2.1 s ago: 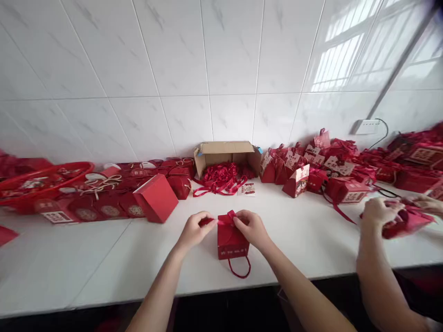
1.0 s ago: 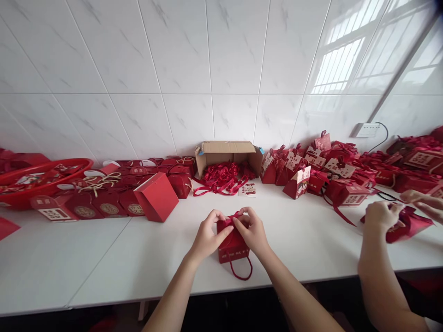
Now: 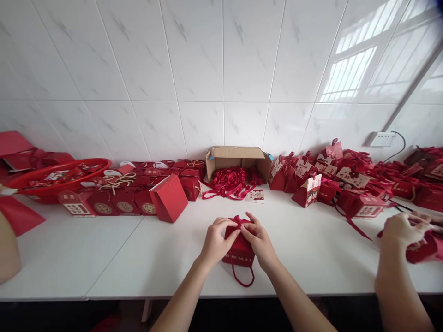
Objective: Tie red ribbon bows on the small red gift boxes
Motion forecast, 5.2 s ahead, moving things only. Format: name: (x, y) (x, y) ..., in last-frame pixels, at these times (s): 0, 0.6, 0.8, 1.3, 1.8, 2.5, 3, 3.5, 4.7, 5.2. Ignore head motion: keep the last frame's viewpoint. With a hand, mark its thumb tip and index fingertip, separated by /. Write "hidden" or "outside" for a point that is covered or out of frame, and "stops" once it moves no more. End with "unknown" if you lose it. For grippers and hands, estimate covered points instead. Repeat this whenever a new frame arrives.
small red gift box with cord handles: (239, 246) (237, 252) (237, 253) (238, 253) (238, 250) (237, 254) (237, 256) (239, 256) (242, 258) (244, 257)
red satin ribbon: (239, 222) (242, 233) (244, 234) (244, 236) (246, 239) (242, 241) (241, 241) (244, 241) (249, 246) (250, 242)
left hand: (238, 229)/(239, 227) (236, 231)/(240, 235) (235, 230)/(239, 235) (234, 231)/(239, 235) (232, 233)/(233, 235) (227, 234)/(229, 240) (226, 230)/(227, 238) (237, 233)/(233, 242) (248, 238)/(243, 242) (244, 241)/(246, 238)
right hand: (241, 224)/(238, 233) (252, 234)/(248, 229) (244, 236)/(243, 226) (248, 232)/(240, 237) (249, 236)/(236, 243) (251, 242)/(236, 249) (247, 242)/(235, 251) (249, 237)/(237, 249) (252, 229)/(261, 228) (253, 226)/(259, 225)

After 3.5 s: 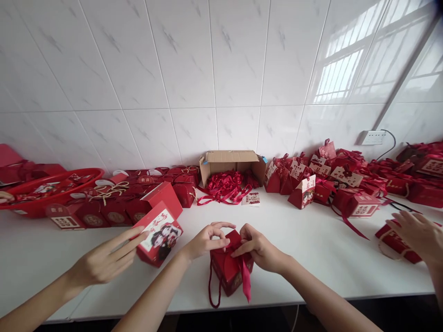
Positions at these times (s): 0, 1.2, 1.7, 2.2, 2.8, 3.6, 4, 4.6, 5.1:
left hand: (230, 241)/(226, 251) (241, 245)/(237, 250) (237, 249)/(240, 246) unknown
right hand: (243, 245)/(230, 258) (245, 236)/(254, 235) (246, 233)/(253, 232) (243, 233)/(252, 236) (255, 236)/(251, 230) (247, 256)/(251, 258) (242, 249)/(249, 256) (250, 237)/(257, 250) (254, 229)/(250, 239)

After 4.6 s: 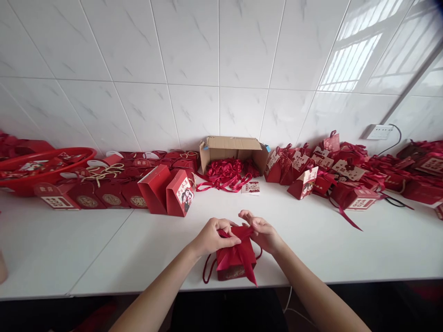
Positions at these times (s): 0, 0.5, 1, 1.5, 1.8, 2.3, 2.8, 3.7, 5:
small red gift box with cord handles: (235, 255) (237, 260) (233, 262) (232, 262) (235, 261) (233, 261) (340, 216) (357, 197) (357, 197)
red satin ribbon: (240, 240) (241, 242) (235, 246) (233, 244) (234, 244) (233, 245) (344, 203) (362, 180) (362, 180)
red gift box with couple picture: (181, 194) (181, 194) (181, 194) (181, 194) (181, 194) (181, 194) (181, 194) (196, 199) (178, 196)
plain red tapered gift box: (155, 189) (155, 189) (155, 189) (155, 189) (155, 189) (155, 189) (155, 189) (155, 189) (163, 184)
left hand: (241, 241)/(223, 241) (238, 239)/(231, 237) (222, 226)/(224, 235) (219, 221)/(223, 233) (220, 220)/(223, 231) (198, 245)/(201, 229) (196, 240)/(196, 229) (182, 190)/(164, 181) (177, 199)/(171, 195)
right hand: (251, 224)/(256, 236) (256, 217)/(250, 226) (231, 240)/(233, 239) (231, 240)/(234, 241) (230, 241)/(235, 241) (249, 281)/(249, 220) (295, 237)/(331, 234) (287, 245)/(290, 236) (287, 246)/(290, 237)

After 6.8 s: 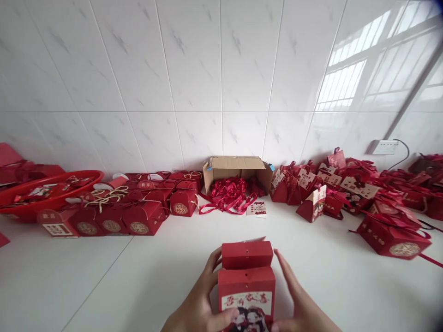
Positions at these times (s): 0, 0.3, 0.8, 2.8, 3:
red gift box with couple picture: (246, 300) (235, 293) (217, 278) hidden (195, 266)
plain red tapered gift box: (246, 255) (233, 249) (218, 242) hidden (197, 232)
left hand: (234, 310)/(237, 262) (222, 290)/(207, 264) (216, 295)/(203, 272) unknown
right hand: (276, 323)/(280, 254) (248, 324)/(247, 255) unknown

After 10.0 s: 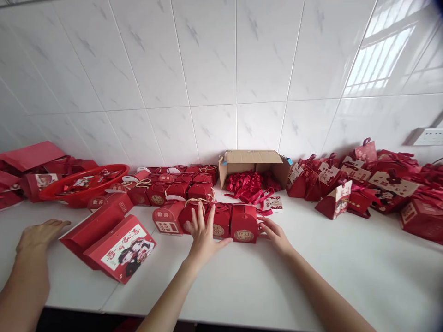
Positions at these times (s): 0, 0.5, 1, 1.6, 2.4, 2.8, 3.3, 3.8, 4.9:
small red gift box with gold emblem: (244, 224) (239, 219) (242, 215) (251, 227) (251, 229) (251, 228) (251, 228) (253, 228) (261, 229)
red satin ribbon: hidden (259, 205) (265, 206) (278, 203) (280, 228) (279, 228) (278, 227) (269, 217) (265, 209)
left hand: (229, 235)/(212, 205) (225, 222)/(211, 204) (250, 221)/(243, 205) (246, 219)/(248, 212) (259, 219)/(260, 211) (260, 217)/(262, 212) (260, 218)/(262, 212) (260, 203)/(258, 206) (248, 211)/(251, 200)
right hand: (261, 224)/(255, 220) (266, 224)/(258, 217) (272, 212)/(269, 211) (288, 202)/(279, 199) (281, 224)/(273, 223) (277, 221)/(275, 226) (275, 217)/(285, 223) (266, 209)/(262, 207) (259, 205)/(263, 211)

